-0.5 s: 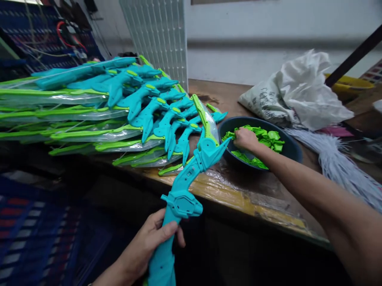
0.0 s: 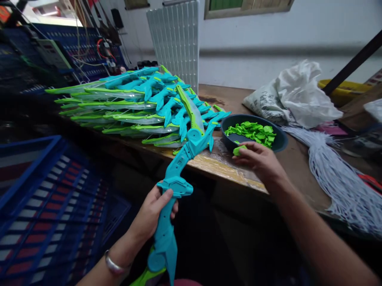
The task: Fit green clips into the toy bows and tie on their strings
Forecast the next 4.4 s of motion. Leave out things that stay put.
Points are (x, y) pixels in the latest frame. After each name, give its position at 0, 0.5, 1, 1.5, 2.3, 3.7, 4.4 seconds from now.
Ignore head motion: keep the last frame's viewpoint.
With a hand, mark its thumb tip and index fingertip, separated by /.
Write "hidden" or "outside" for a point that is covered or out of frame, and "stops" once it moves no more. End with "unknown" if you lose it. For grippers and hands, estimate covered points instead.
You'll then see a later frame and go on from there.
teal and green toy bow: (174, 187) (175, 219) (173, 234) (184, 219) (181, 206) (177, 202) (175, 208)
small green clip: (239, 150) (182, 233) (182, 244) (192, 229) (187, 214) (181, 206) (181, 213)
left hand: (174, 189)/(176, 191) (178, 230)/(178, 218) (179, 248)/(180, 236) (187, 229)/(183, 224) (182, 214)/(178, 212) (181, 200)/(181, 209) (179, 206)/(179, 212)
right hand: (237, 150)/(237, 147) (187, 237)/(188, 233) (186, 250)/(187, 248) (186, 240)/(196, 210) (181, 222)/(189, 212) (186, 214)/(179, 203) (182, 218)/(186, 199)

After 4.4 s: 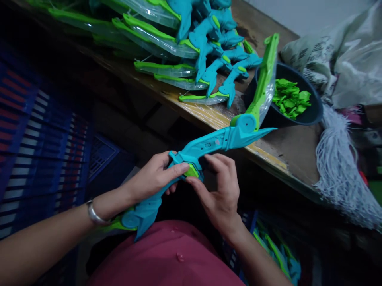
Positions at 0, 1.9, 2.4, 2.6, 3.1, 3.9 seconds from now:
teal and green toy bow: (184, 164) hidden (184, 127) (186, 140) (192, 159) (194, 161)
small green clip: hidden hidden (254, 121) (212, 150) (209, 170) (209, 169)
right hand: (192, 176)/(202, 157) (304, 93)/(305, 98) (263, 119)/(258, 116) (218, 155)/(216, 146) (214, 178)/(214, 162) (210, 180)/(214, 172)

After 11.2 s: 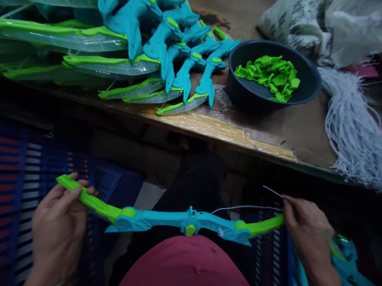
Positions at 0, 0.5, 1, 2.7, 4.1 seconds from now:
teal and green toy bow: (190, 222) (182, 239) (115, 214) (192, 242) (188, 235)
white bow string: (248, 207) (154, 201) (79, 239) (203, 200) (196, 198)
right hand: (282, 199)/(279, 195) (178, 196)/(160, 197) (108, 225)/(98, 215) (118, 178)/(111, 192) (104, 211)/(104, 223)

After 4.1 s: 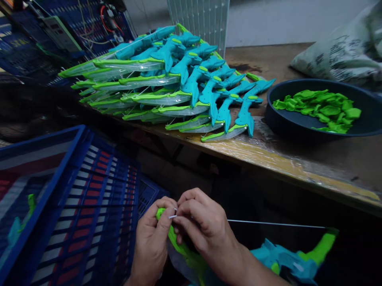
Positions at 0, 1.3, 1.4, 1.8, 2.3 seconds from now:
teal and green toy bow: (251, 262) (258, 268) (269, 269) (270, 274) (271, 275)
white bow string: (257, 222) (263, 226) (273, 235) stops
left hand: (172, 208)/(175, 215) (183, 215)/(185, 222) (184, 219)/(187, 221) (190, 216)/(189, 225) (190, 215)/(189, 224)
right hand: (179, 215)/(179, 225) (191, 212)/(186, 219) (190, 222)/(183, 232) (198, 217)/(195, 227) (196, 213)/(195, 221)

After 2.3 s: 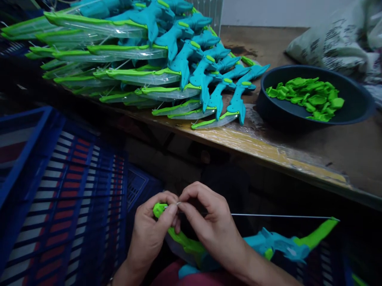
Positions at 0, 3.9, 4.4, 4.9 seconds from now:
teal and green toy bow: (251, 249) outside stops
right hand: (182, 201)/(181, 209) (238, 182)/(242, 192) (295, 88)/(291, 95) unknown

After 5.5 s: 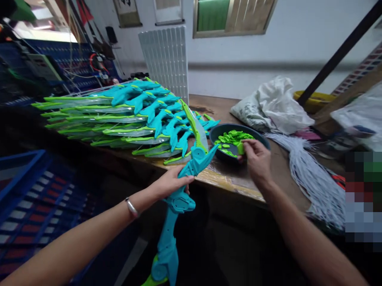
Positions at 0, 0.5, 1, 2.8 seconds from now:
teal and green toy bow: (179, 201) (179, 208) (177, 207) (134, 183)
small green clip: (241, 148) (195, 214) (181, 213) hidden
left hand: (197, 178)/(190, 178) (179, 203)/(181, 190) (178, 213)/(178, 197) (141, 170)/(153, 169)
right hand: (242, 145)/(238, 144) (198, 213)/(199, 208) (186, 217)/(183, 218) (221, 145)/(224, 144)

